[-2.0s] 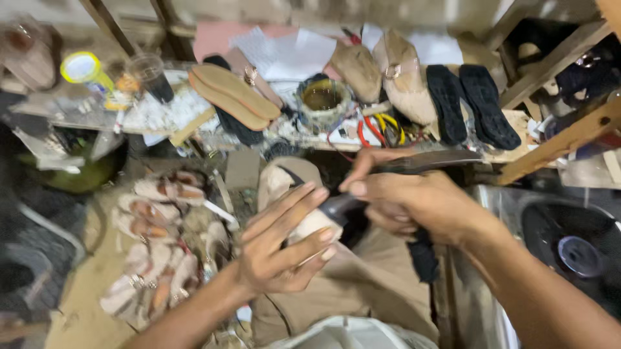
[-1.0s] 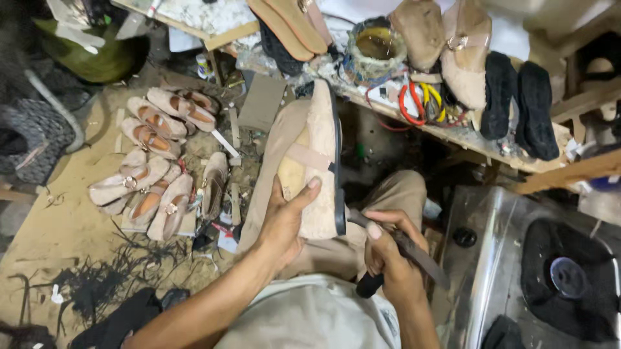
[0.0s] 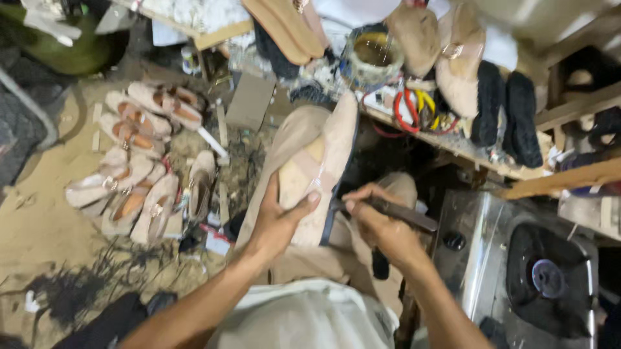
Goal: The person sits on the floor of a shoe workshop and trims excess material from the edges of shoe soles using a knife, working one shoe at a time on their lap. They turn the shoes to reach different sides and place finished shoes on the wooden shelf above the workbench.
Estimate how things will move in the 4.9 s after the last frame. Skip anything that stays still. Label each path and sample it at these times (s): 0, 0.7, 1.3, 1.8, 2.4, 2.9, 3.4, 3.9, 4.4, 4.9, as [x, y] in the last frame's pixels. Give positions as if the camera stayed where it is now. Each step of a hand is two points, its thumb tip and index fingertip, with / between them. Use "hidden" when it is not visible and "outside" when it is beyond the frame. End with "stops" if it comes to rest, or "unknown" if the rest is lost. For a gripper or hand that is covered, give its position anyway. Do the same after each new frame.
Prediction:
beige buckled shoe with black sole: [320, 173] [316, 165] [334, 210] [397, 188] [397, 173] [383, 161] [395, 177] [397, 188] [399, 187] [390, 181]
cobbler's hammer with black grip: [386, 221] [402, 137] [468, 183] [526, 250] [492, 222] [439, 183] [472, 231] [563, 323] [490, 305] [422, 230]
left hand: [320, 197]/[302, 166] [314, 190]/[295, 163] [312, 193]/[328, 208] [372, 141]/[376, 141] [380, 122]/[390, 113] [372, 113]/[379, 119] [367, 121]/[375, 125] [371, 137]/[370, 139] [371, 134]/[371, 136] [371, 129]/[372, 139]
right hand: [356, 209]/[350, 207] [367, 140]/[367, 138] [416, 165]/[432, 143] [467, 219]/[459, 220] [432, 202]/[430, 201] [396, 169]/[398, 171] [430, 202]/[405, 202] [508, 281]/[471, 266] [450, 236]/[410, 243] [426, 210]/[398, 223]

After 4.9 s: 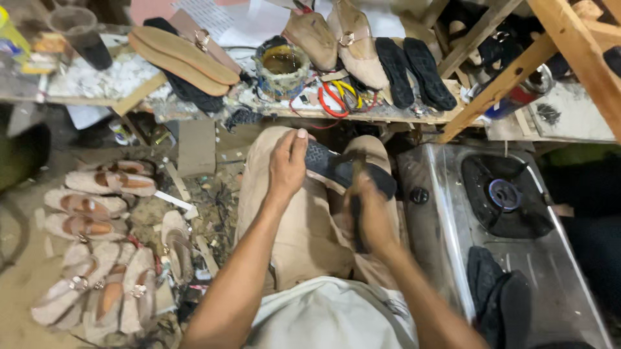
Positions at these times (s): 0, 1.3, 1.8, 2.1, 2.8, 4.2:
beige buckled shoe with black sole: [338, 170] [337, 173] [342, 195] [351, 214] [286, 160] [279, 147]
cobbler's hammer with black grip: [357, 194] [334, 275] [298, 289] [298, 289] [298, 289] [479, 166]
left hand: [302, 132]/[308, 140] [259, 124]/[290, 134] [321, 114]/[354, 108] [334, 176]/[375, 164] [241, 147]/[268, 132] [277, 52]/[293, 108]
right hand: [377, 181]/[361, 202] [330, 255]/[327, 248] [348, 241]/[344, 228] [345, 251]/[347, 230] [292, 223]/[313, 119] [465, 190]/[440, 173]

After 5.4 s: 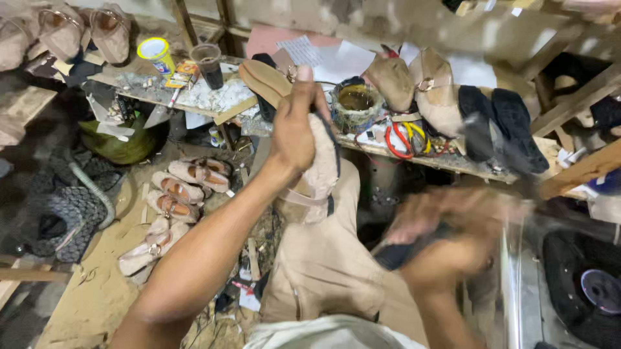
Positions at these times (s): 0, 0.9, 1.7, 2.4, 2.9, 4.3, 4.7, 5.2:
beige buckled shoe with black sole: [315, 170] [285, 175] [389, 215] [407, 229] [351, 156] [324, 168] [314, 182] [341, 177]
cobbler's hammer with black grip: [456, 228] [319, 294] [329, 289] [329, 289] [330, 302] [403, 237] [468, 249] [319, 297]
left hand: [301, 78]/[323, 114] [237, 87]/[268, 112] [335, 180]/[346, 140] [288, 178]/[341, 179] [371, 179]/[357, 153] [290, 226]/[314, 197] [290, 239]/[312, 204] [342, 257]/[304, 182]
right hand: [497, 184]/[436, 197] [323, 302]/[327, 273] [425, 263]/[417, 233] [460, 209]/[468, 180] [326, 306]/[327, 288] [427, 225]/[393, 238] [482, 236]/[434, 236] [363, 266]/[377, 219]

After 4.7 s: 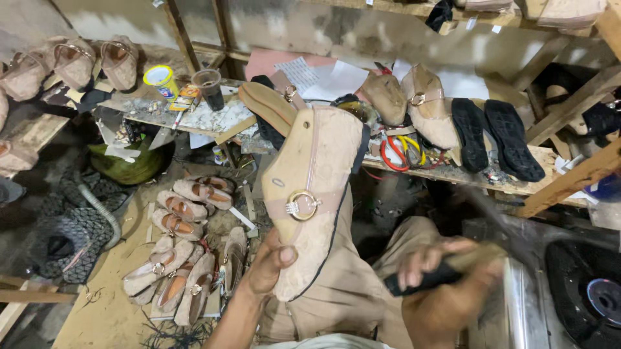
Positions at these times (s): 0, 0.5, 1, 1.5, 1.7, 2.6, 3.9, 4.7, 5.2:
beige buckled shoe with black sole: [310, 199] [337, 193] [379, 247] [386, 258] [400, 266] [401, 269] [489, 274] [351, 236] [335, 266]
cobbler's hammer with black grip: [464, 262] [320, 314] [320, 314] [320, 314] [320, 314] [320, 314] [320, 314] [370, 304] [454, 326]
left hand: [288, 255]/[310, 220] [339, 272]/[301, 199] [340, 226]/[344, 184] [333, 265]/[350, 194] [344, 281]/[367, 206] [356, 227]/[368, 191] [421, 220]/[430, 207] [364, 258]/[372, 209] [347, 296]/[352, 258]
right hand: [477, 249]/[430, 250] [362, 281]/[375, 234] [379, 278]/[381, 254] [386, 293]/[396, 258] [394, 304]/[405, 270] [417, 310]/[406, 273] [463, 289]/[535, 245] [364, 336]/[357, 293] [434, 317]/[426, 297]

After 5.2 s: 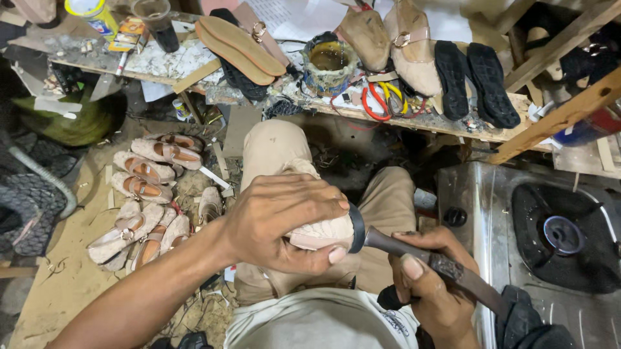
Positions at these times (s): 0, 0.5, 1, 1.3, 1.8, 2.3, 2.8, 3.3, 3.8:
beige buckled shoe with black sole: [318, 218] [329, 223] [324, 219] [315, 222] [296, 186] [291, 163] [310, 159] [208, 189] [247, 226]
cobbler's hammer with black grip: [432, 267] [419, 314] [451, 267] [436, 266] [436, 210] [418, 238] [279, 261] stops
left hand: [331, 247]/[336, 209] [355, 251]/[360, 216] [351, 254]/[357, 226] [332, 250]/[335, 215] [315, 202]/[303, 172] [253, 124]/[255, 137] [211, 162]/[241, 152] [217, 219]/[215, 209] [245, 243]/[230, 232]
right hand: [414, 260]/[406, 242] [386, 287]/[393, 261] [403, 262]/[401, 254] [408, 258]/[397, 243] [392, 202]/[387, 186] [388, 165]/[365, 161] [303, 230]/[317, 185] [242, 186]/[236, 165] [368, 217]/[362, 203]

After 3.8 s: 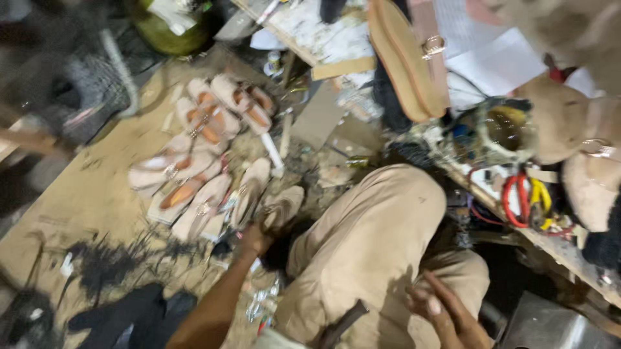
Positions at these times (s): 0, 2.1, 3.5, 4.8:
beige buckled shoe with black sole: [281, 208] hidden [319, 218] [319, 218]
beige buckled shoe with black sole: [594, 170] [594, 170] [586, 143] [521, 256]
right hand: [432, 298]/[427, 274] [475, 265]/[474, 248] [535, 186]/outside [470, 279]/[484, 252]

